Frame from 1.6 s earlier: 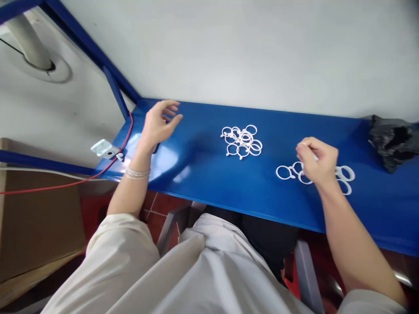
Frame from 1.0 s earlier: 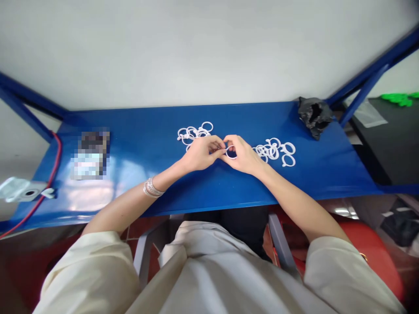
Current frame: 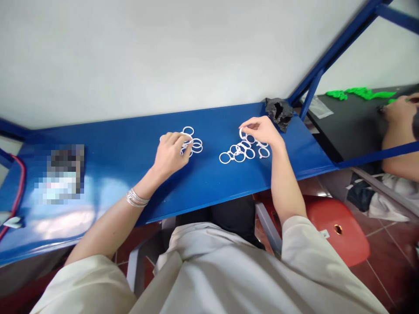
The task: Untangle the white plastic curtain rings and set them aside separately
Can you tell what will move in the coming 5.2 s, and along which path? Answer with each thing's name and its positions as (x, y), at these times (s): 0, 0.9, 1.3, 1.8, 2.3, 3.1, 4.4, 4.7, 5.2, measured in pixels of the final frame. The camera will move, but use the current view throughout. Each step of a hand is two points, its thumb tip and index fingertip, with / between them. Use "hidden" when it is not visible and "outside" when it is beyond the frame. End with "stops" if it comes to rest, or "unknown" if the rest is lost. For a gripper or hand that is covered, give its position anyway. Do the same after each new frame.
white plastic curtain ring: (244, 133) (205, 149) (208, 148) (205, 147) (209, 152) (211, 155) hidden hidden hidden
left hand: (193, 144)/(192, 143) (206, 148)/(205, 161) (206, 149)/(203, 163) (202, 149)/(202, 145) (201, 148)/(202, 148) (205, 152)/(204, 150) (207, 153)/(201, 154) (207, 149)/(204, 156) (204, 147)/(202, 158)
right hand: (240, 129)/(237, 130) (205, 148)/(206, 155) (204, 141)/(209, 150) (200, 150)/(208, 156) (201, 156)/(202, 151) (205, 156)/(207, 154) (208, 144)/(208, 148) (206, 147)/(207, 152) (204, 147)/(211, 152)

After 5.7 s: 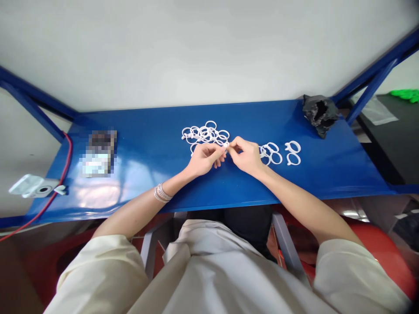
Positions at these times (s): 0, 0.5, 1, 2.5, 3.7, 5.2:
white plastic curtain ring: hidden hidden hidden (248, 160) (236, 154) (226, 147)
left hand: (228, 147)/(224, 158) (222, 144)/(219, 148) (226, 149)/(227, 148) (226, 149)/(224, 152) (231, 162)/(233, 154) (226, 150)/(227, 158)
right hand: (226, 145)/(233, 153) (222, 149)/(216, 147) (226, 156)/(230, 156) (274, 107)/(275, 129) (237, 150)/(239, 152) (220, 162)/(220, 141)

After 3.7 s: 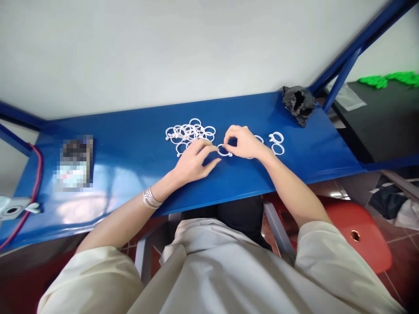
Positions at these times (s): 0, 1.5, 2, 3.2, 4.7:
white plastic curtain ring: (223, 150) (211, 143) (216, 150) (219, 154) hidden
left hand: (218, 158)/(218, 150) (211, 146)/(213, 154) (210, 146)/(208, 149) (213, 153)/(210, 155) (217, 150)/(215, 153)
right hand: (223, 145)/(226, 147) (206, 159)/(205, 138) (213, 154)/(210, 152) (212, 155)/(217, 155) (218, 143)/(220, 148)

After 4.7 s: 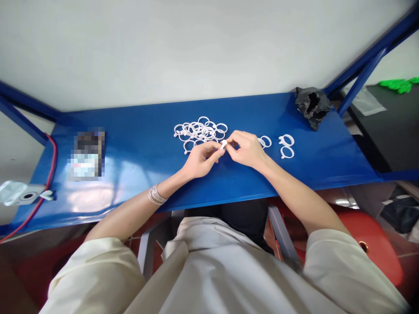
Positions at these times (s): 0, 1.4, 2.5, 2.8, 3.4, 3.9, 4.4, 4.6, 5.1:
white plastic curtain ring: (223, 146) (221, 146) (231, 156) (229, 155) (195, 137) hidden hidden hidden hidden
left hand: (226, 150)/(224, 153) (214, 139)/(212, 139) (224, 151)/(221, 153) (224, 152)/(220, 151) (199, 134)/(198, 133) (222, 148)/(217, 147) (223, 143)/(217, 153) (221, 143)/(216, 154) (221, 144)/(218, 157)
right hand: (226, 143)/(228, 148) (218, 154)/(216, 143) (222, 156)/(231, 157) (221, 154)/(227, 157) (263, 140)/(256, 136) (229, 138)/(228, 140) (225, 139)/(229, 147) (223, 138)/(229, 145) (221, 140)/(225, 148)

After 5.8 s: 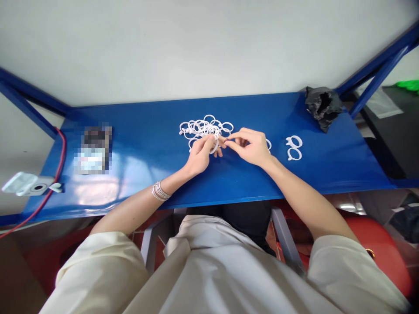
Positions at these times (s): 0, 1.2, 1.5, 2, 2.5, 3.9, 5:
white plastic curtain ring: hidden (265, 143) (265, 143) (263, 135) (250, 130) (226, 144) (216, 144)
left hand: (218, 133)/(223, 145) (209, 134)/(209, 146) (206, 135)/(209, 144) (208, 135)/(212, 139) (216, 137)/(215, 131) (226, 142)/(224, 153) (218, 143)/(218, 153)
right hand: (224, 142)/(226, 142) (267, 142)/(257, 138) (265, 142)/(256, 137) (265, 130)/(258, 130) (252, 123)/(251, 124) (224, 140)/(232, 152) (233, 135)/(247, 144)

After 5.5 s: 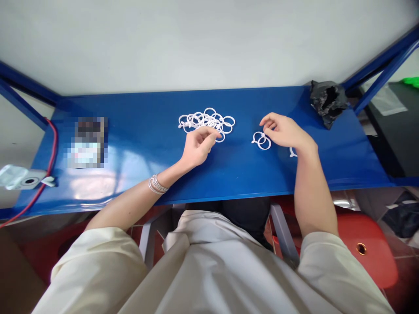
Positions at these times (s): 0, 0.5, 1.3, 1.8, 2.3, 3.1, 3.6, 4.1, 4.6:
white plastic curtain ring: (264, 143) (264, 143) (228, 145) (226, 138) (227, 139) (215, 136) hidden hidden hidden
white plastic curtain ring: (259, 138) (259, 138) (259, 138) (259, 138) (259, 138) (258, 138) (258, 139) (249, 135) (230, 138)
left hand: (218, 134)/(219, 138) (210, 128)/(205, 127) (227, 142)/(224, 141) (230, 134)/(222, 146) (232, 141)/(223, 149) (221, 129)/(213, 143) (219, 131)/(207, 144) (215, 129)/(210, 126) (231, 143)/(224, 144)
right hand: (263, 132)/(260, 126) (266, 139)/(262, 132) (231, 140)/(224, 133) (228, 135)/(226, 141) (227, 139)/(223, 145) (228, 136)/(224, 128) (257, 138)/(249, 132) (249, 132)/(243, 132) (229, 137)/(229, 138)

